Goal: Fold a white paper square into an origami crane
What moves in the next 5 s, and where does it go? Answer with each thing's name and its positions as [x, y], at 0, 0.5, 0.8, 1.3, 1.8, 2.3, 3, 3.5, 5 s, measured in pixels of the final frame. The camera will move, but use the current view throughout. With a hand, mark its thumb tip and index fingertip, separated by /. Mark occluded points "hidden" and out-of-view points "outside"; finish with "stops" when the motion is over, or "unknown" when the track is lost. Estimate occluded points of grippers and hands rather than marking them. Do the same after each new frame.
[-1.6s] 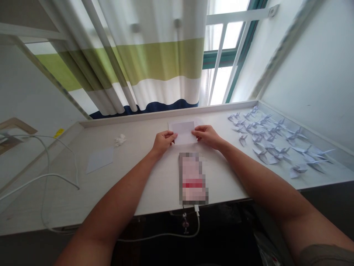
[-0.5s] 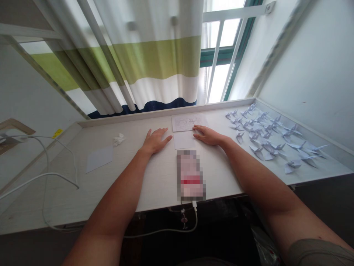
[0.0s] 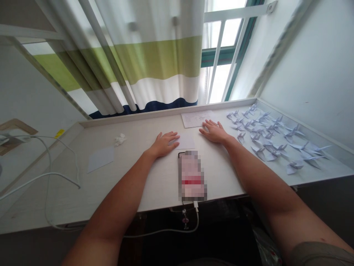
right hand: [199, 130]/[200, 124] [188, 141]/[185, 135] [189, 150]/[184, 134] [187, 146]/[185, 132] [188, 139]/[187, 133] [189, 139]/[187, 134] [189, 139]/[187, 135] [189, 140]/[187, 134] [195, 140]/[188, 141]

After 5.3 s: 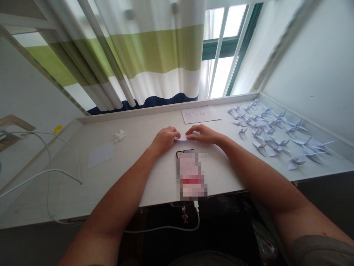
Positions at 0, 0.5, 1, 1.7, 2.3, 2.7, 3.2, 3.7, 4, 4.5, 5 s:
left hand: [174, 138]/[180, 140] [180, 142]/[180, 142] [180, 142]/[181, 138] [179, 142]/[181, 135] [179, 141]/[180, 137] [179, 141]/[181, 137] [179, 140]/[182, 137] [178, 143]/[182, 140] [178, 143]/[182, 141] [179, 145]/[182, 144] [179, 145]/[183, 147]

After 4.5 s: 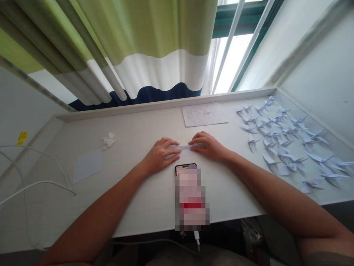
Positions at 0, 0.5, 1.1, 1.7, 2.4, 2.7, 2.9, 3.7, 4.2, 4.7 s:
left hand: [179, 157]/[182, 154] [178, 157]/[184, 158] [177, 158]/[184, 160] [177, 157]/[183, 160] [179, 153]/[178, 148] [179, 153]/[178, 149] [182, 154]/[179, 148] [185, 158]/[182, 147] stops
right hand: [191, 149]/[187, 147] [191, 149]/[188, 147] [192, 150]/[188, 148] [194, 150]/[189, 148] [192, 156]/[187, 156] [192, 158]/[187, 159] [191, 159]/[187, 160] [190, 161]/[186, 162] [187, 157]/[182, 141] [189, 156]/[185, 134]

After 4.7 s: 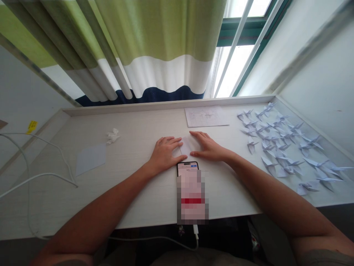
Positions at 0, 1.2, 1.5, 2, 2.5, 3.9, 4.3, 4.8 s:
left hand: [186, 157]/[184, 146] [185, 156]/[185, 148] [180, 149]/[180, 147] [177, 148]/[180, 148] [175, 147]/[179, 146] [177, 150]/[182, 152] [181, 152]/[178, 145] [180, 150]/[180, 152]
right hand: [190, 154]/[187, 133] [194, 134]/[190, 132] [190, 147]/[187, 147] [192, 154]/[186, 154] [192, 155]/[188, 153] [194, 139]/[198, 145] [197, 148]/[187, 149] [192, 157]/[187, 148]

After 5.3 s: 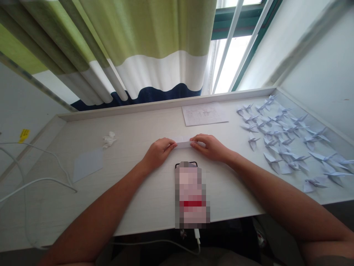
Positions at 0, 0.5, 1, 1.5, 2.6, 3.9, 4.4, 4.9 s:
left hand: [176, 145]/[176, 147] [175, 141]/[177, 140] [174, 145]/[178, 144] [176, 145]/[179, 144] [176, 145]/[178, 142] [176, 146]/[180, 142] [180, 154]/[184, 151] [180, 155]/[185, 150]
right hand: [191, 144]/[190, 148] [192, 141]/[189, 139] [191, 142]/[187, 144] [188, 145]/[187, 144] [188, 144]/[184, 143] [191, 143]/[185, 141] [195, 142]/[187, 142] [190, 144]/[188, 143]

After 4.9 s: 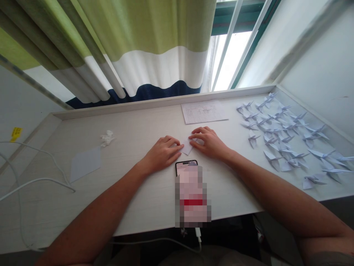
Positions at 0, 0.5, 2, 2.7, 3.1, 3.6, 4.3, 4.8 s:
left hand: [180, 153]/[185, 149] [179, 153]/[184, 148] [177, 148]/[181, 136] [178, 148]/[182, 145] stops
right hand: [190, 142]/[188, 141] [189, 141]/[187, 141] [187, 142]/[184, 141] [187, 141]/[184, 141] [189, 141]/[185, 138] [192, 140]/[186, 141] [185, 145]/[185, 144] [184, 149]/[184, 143]

